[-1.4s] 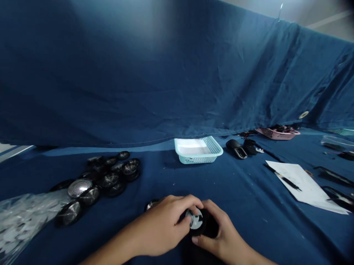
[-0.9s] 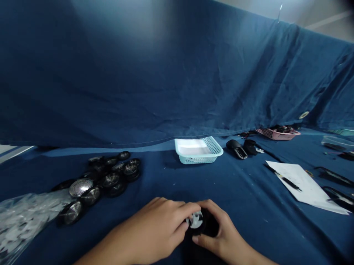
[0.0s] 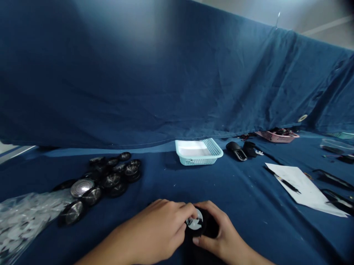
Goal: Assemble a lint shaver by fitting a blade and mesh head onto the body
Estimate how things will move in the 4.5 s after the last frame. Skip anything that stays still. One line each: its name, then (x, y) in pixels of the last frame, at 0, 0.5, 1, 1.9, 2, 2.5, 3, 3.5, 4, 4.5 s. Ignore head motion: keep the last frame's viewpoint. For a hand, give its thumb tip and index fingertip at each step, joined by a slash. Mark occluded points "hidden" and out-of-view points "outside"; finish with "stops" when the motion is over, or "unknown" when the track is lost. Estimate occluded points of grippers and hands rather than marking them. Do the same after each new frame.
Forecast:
black lint shaver body: (201, 237) (201, 237) (202, 238) (202, 239) (202, 239) (202, 238) (203, 238) (203, 238) (205, 237) (208, 235)
left hand: (185, 225)/(196, 225) (186, 225)/(199, 222) (188, 232)/(205, 221) (185, 232)/(201, 223) (186, 234)/(202, 227) (176, 231)/(191, 232) (185, 242)/(198, 245) (185, 240)/(195, 246) (192, 255)/(199, 247) outside/(202, 255)

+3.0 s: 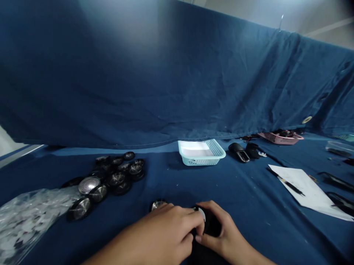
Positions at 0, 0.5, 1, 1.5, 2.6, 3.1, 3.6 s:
left hand: (190, 238)/(202, 241) (189, 236)/(199, 242) (196, 250)/(202, 243) outside/(205, 251) outside/(196, 248) (119, 171)/(118, 166) (110, 172)/(108, 162)
right hand: (198, 239)/(196, 209) (197, 239)/(197, 209) (197, 237)/(197, 209) (197, 239)/(196, 209) (198, 239)/(196, 209) (198, 237)/(196, 208) (198, 229)/(198, 204)

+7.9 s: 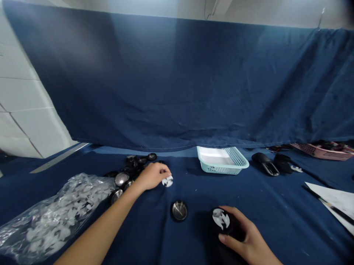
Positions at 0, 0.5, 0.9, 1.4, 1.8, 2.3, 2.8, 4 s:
black lint shaver body: (228, 236) (228, 234) (229, 237) (229, 240) (229, 244) (232, 239) (229, 245) (227, 243)
round black-rimmed metal mesh head: (179, 211) (179, 211) (179, 211) (183, 209) (213, 199) (220, 222) (221, 224) (221, 217)
left hand: (171, 174)/(170, 177) (107, 179)/(107, 182) (107, 169)/(105, 169) (189, 226)/(189, 204) (225, 211)/(218, 192) (226, 241)/(228, 210) (228, 248)/(233, 215) (219, 248)/(220, 215)

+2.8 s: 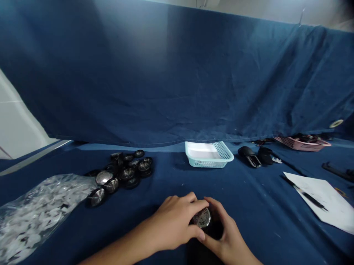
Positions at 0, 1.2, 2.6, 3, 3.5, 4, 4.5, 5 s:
black lint shaver body: (208, 237) (205, 236) (170, 228) (175, 218) (179, 217) (175, 218) (167, 231) (176, 220)
round black-rimmed metal mesh head: (202, 217) (202, 210) (191, 214) (193, 205) (197, 206) (194, 211) (191, 216) (195, 205)
left hand: (205, 240)/(212, 209) (198, 241)/(202, 209) (181, 191)/(193, 216) (186, 195)/(189, 193) (188, 204)/(189, 193) (187, 195)/(190, 201) (183, 194)/(190, 223) (188, 198)/(190, 197)
right hand: (199, 233)/(203, 200) (204, 227)/(198, 197) (193, 224)/(186, 204) (196, 219)/(192, 194) (196, 218)/(195, 195) (197, 225)/(192, 203) (201, 229)/(186, 214) (194, 215)/(193, 197)

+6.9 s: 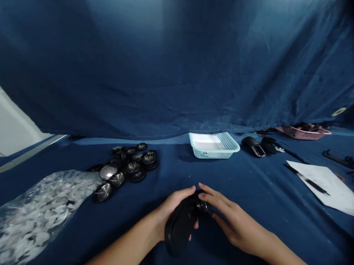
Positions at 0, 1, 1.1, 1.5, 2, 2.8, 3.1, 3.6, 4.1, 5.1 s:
black lint shaver body: hidden (198, 214) (199, 208) (200, 206) (205, 217) (204, 207) (199, 208) (214, 213) (224, 221) (218, 204)
round black-rimmed metal mesh head: (204, 205) (210, 198) (212, 198) (215, 199) (221, 214) (220, 203) (192, 178) (199, 186) (200, 198) (203, 196)
right hand: (217, 215)/(198, 197) (213, 210)/(207, 185) (213, 205)/(207, 192) (220, 208)/(212, 189) (225, 238)/(213, 194) (226, 218)/(213, 185) (210, 201)/(199, 188) (213, 204)/(207, 196) (216, 190)/(202, 201) (224, 195)/(213, 184)

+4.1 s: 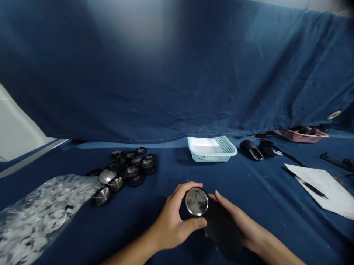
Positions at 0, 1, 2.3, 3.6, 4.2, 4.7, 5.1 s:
black lint shaver body: (220, 225) (215, 207) (205, 202) (203, 203) (203, 206) (206, 199) (205, 190)
round black-rimmed metal mesh head: (196, 202) (199, 200) (182, 188) hidden hidden hidden (183, 186)
left hand: (207, 224)/(201, 186) (203, 214)/(200, 186) (184, 192)/(189, 180) (183, 193)/(186, 174) (184, 193)/(187, 174) (185, 193)/(187, 175) (188, 189)/(186, 177)
right hand: (213, 194)/(200, 205) (220, 199)/(210, 187) (215, 191)/(212, 182) (212, 199)/(206, 191) (212, 203)/(206, 193) (214, 195)/(209, 190) (216, 190)/(206, 195)

